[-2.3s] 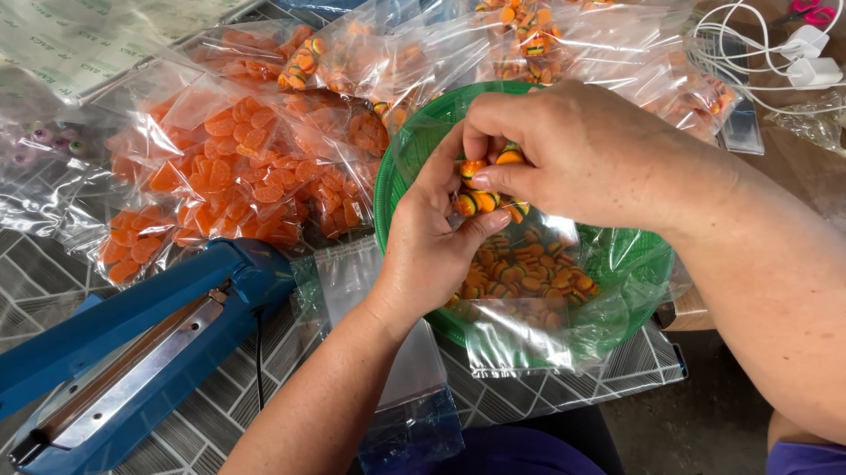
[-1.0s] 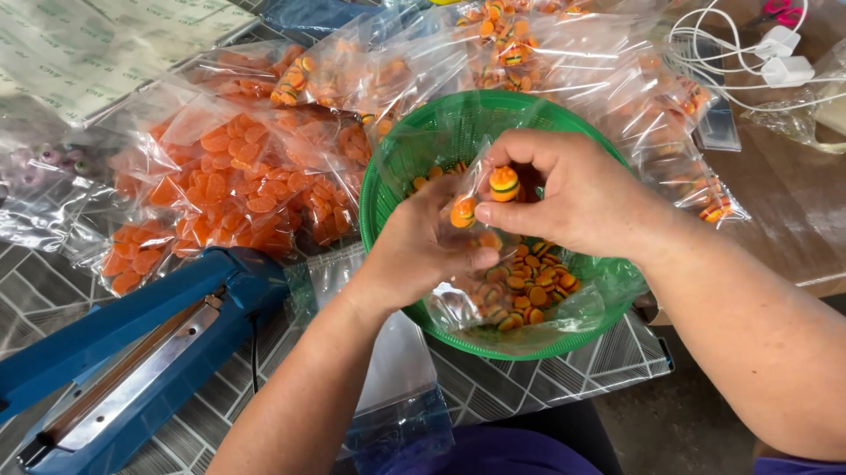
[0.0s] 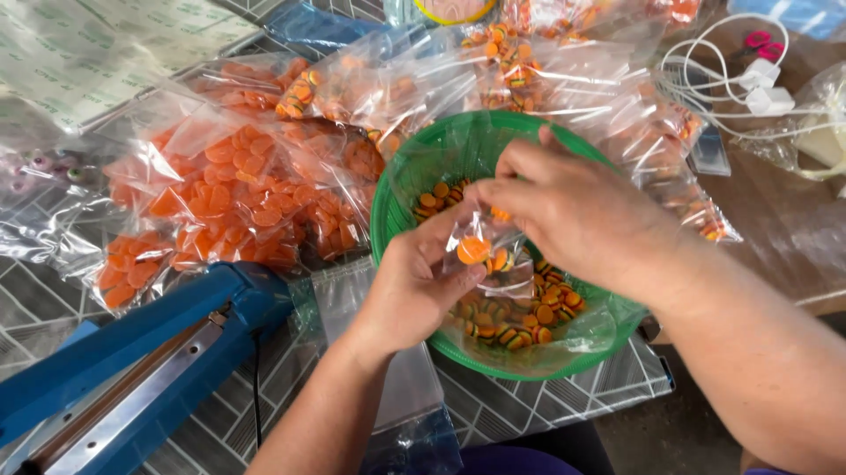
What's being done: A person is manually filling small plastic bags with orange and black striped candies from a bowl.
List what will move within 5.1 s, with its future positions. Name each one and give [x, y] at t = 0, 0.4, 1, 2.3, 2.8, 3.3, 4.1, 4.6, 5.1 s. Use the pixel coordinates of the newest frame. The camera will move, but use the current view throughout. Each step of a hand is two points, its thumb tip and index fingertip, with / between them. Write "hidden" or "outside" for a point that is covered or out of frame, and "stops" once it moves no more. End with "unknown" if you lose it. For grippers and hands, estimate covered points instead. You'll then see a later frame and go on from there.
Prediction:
small clear plastic bag: [492, 257] [477, 290] [475, 278] [495, 222] [474, 240] [467, 255] [473, 256] [463, 254] [457, 223]
handful of striped candies: [500, 212] [489, 235] [525, 230] [624, 78] [485, 161] [458, 210] [490, 252] [482, 254] [472, 251]
left hand: [492, 268]/[494, 207] [467, 273]/[460, 243] [459, 276]/[475, 244] [473, 300]/[462, 221] [466, 284]/[436, 192] [478, 297]/[450, 209] [474, 284]/[460, 215] [470, 278]/[448, 209] [466, 290]/[455, 221]
right hand: [509, 220]/[479, 204] [489, 247]/[470, 231] [511, 242]/[480, 204] [562, 105]/[554, 81] [455, 206]/[454, 194] [447, 242]/[443, 217] [439, 202]/[430, 174] [458, 286]/[483, 239] [574, 221]/[523, 208]

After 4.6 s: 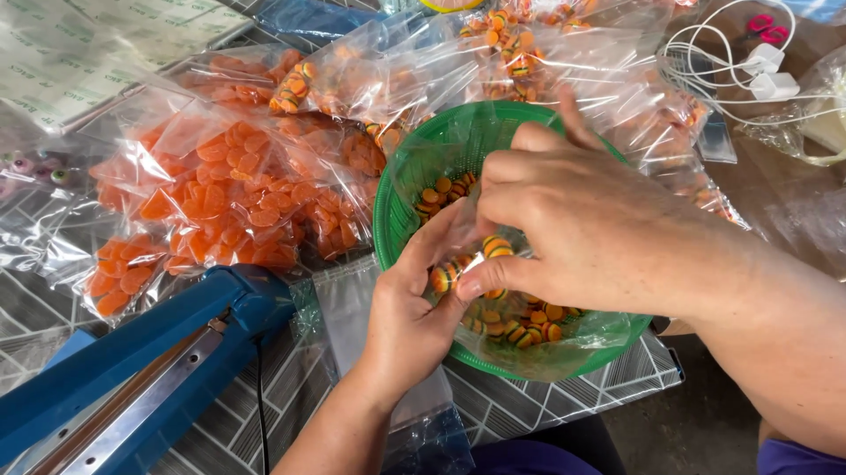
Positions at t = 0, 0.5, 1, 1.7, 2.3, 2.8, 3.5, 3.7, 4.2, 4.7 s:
small clear plastic bag: [476, 251] [468, 218] [476, 224] [487, 221] [481, 229] [490, 230] [491, 270] [498, 302] [600, 200] outside
handful of striped candies: hidden hidden hidden [547, 232] [550, 236] [554, 181] hidden hidden hidden hidden
left hand: [484, 275]/[458, 204] [479, 287]/[465, 216] [482, 287]/[482, 257] [490, 291]/[475, 219] [488, 290]/[475, 220] [495, 297]/[482, 225] [500, 304]/[491, 234] [499, 316]/[498, 241] [494, 299]/[485, 246] [456, 267]/[443, 226]
right hand: [471, 285]/[496, 235] [585, 213]/[530, 201] [554, 261]/[514, 243] [537, 236]/[534, 231] [546, 249]/[511, 233] [555, 193]/[538, 165] [511, 327]/[483, 243] outside/[457, 289] [660, 130]/[579, 125] outside

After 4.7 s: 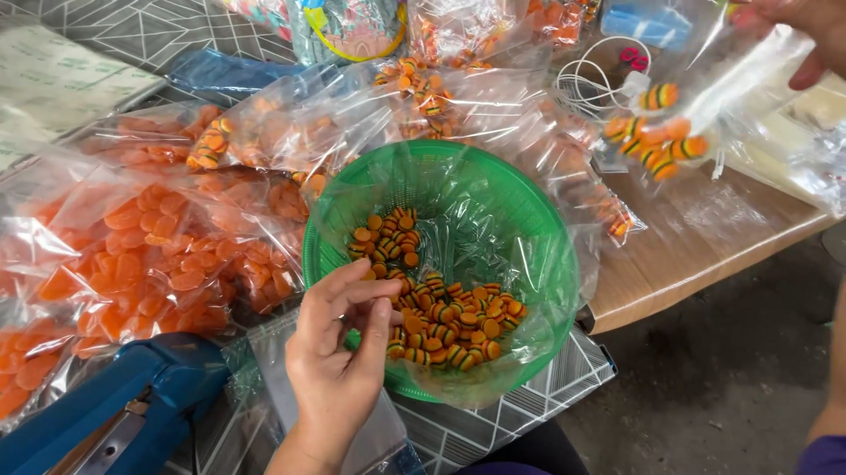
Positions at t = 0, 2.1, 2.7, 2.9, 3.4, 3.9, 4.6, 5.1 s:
small clear plastic bag: hidden [329, 390] [329, 390] [329, 390] [328, 383] [353, 368] [395, 294] [401, 281]
left hand: [381, 305]/[363, 267] [705, 389]/[680, 415] outside/[313, 467] outside/[337, 463] [342, 462]/[323, 457] [356, 385]/[355, 394] [347, 278]/[370, 280] [361, 237]/[371, 270]
right hand: outside/[749, 13] [625, 329]/[612, 315] [564, 312]/[570, 298] [536, 335]/[544, 321] [532, 337]/[537, 330] [405, 442]/[386, 342] [441, 187]/[416, 201] [436, 272]/[424, 249]

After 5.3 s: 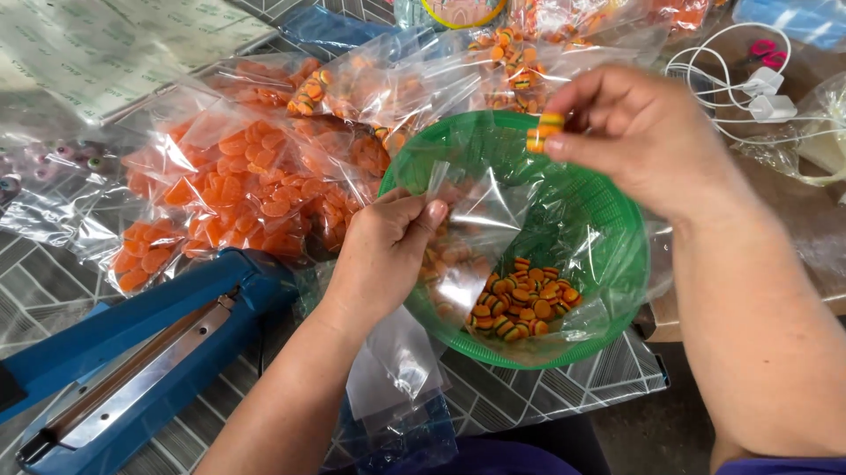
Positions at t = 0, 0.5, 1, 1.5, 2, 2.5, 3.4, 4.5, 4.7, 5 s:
small clear plastic bag: [469, 244] [478, 276] [452, 262] [468, 272] [478, 271] [505, 272] [507, 272] [442, 274] [446, 273] [452, 271]
handful of striped candies: [545, 132] [501, 223] [438, 234] [446, 237] [453, 241] [506, 240] [494, 234] hidden hidden hidden
handful of striped candies: hidden hidden hidden hidden [546, 177] [582, 127] [535, 161] [451, 242] [456, 246] [460, 248]
left hand: [440, 205]/[421, 245] [484, 234]/[484, 234] [436, 264]/[441, 197] [444, 256]/[445, 205] [447, 262]/[454, 210] [499, 259]/[510, 209] [509, 254]/[518, 200] [449, 276]/[455, 213] [458, 274]/[462, 215] [461, 277]/[463, 219]
right hand: [547, 152]/[549, 113] [481, 203]/[499, 206] [469, 208]/[465, 201] [468, 227]/[464, 225] [561, 195]/[540, 152] [587, 155]/[580, 100] [561, 170]/[514, 152] [557, 272]/[516, 250] [542, 272]/[505, 274] [536, 262]/[514, 261]

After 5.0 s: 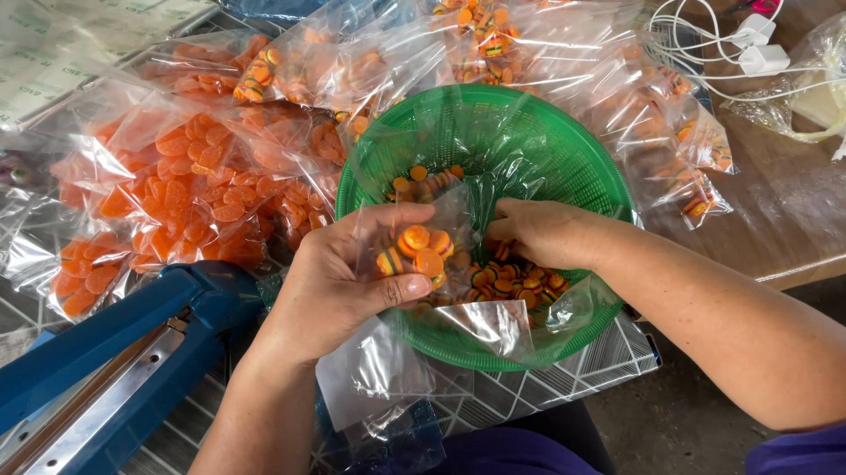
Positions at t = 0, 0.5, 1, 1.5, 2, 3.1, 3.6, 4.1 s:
small clear plastic bag: [423, 270] [421, 278] [425, 276] [464, 280] [482, 269] [447, 241] [451, 244] [450, 252]
handful of striped candies: hidden hidden hidden [539, 171] [479, 216] hidden hidden hidden
left hand: [427, 284]/[429, 215] [425, 296]/[428, 224] [431, 302]/[434, 227] [463, 304]/[464, 226] [493, 275]/[489, 190] [451, 247]/[427, 178] [457, 272]/[439, 183] [463, 273]/[424, 176]
right hand: [518, 247]/[496, 246] [530, 240]/[501, 238] [525, 262]/[508, 247] [547, 212]/[525, 170] [556, 169]/[503, 203] [550, 296]/[536, 285] [545, 297]/[535, 276] [539, 283]/[529, 272]

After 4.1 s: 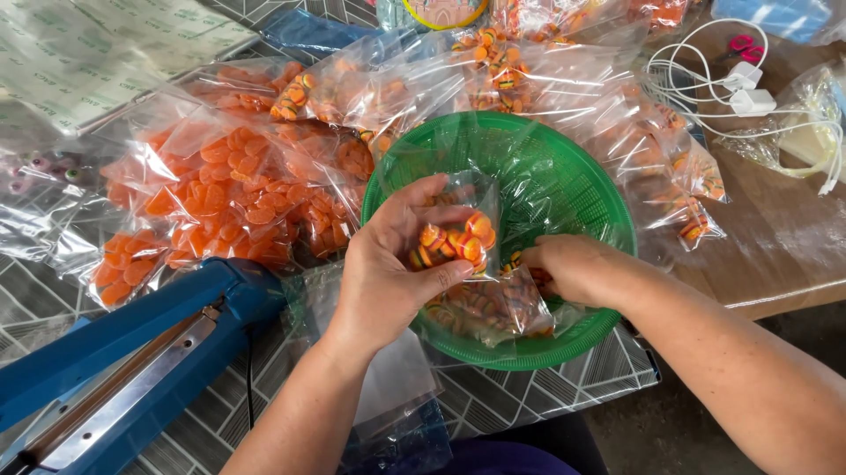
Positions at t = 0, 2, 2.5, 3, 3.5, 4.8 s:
small clear plastic bag: [463, 251] [515, 202] [474, 216] [499, 217] [501, 227] [516, 233]
left hand: [473, 270]/[442, 183] [463, 330]/[422, 179] [498, 334]/[478, 251] [471, 299]/[480, 252] [471, 307]/[481, 260] [490, 349]/[485, 251]
right hand: [540, 293]/[531, 284] [672, 170]/[665, 118] [522, 304]/[507, 219] [511, 333]/[512, 257] [513, 318]/[511, 271] [495, 325]/[511, 236]

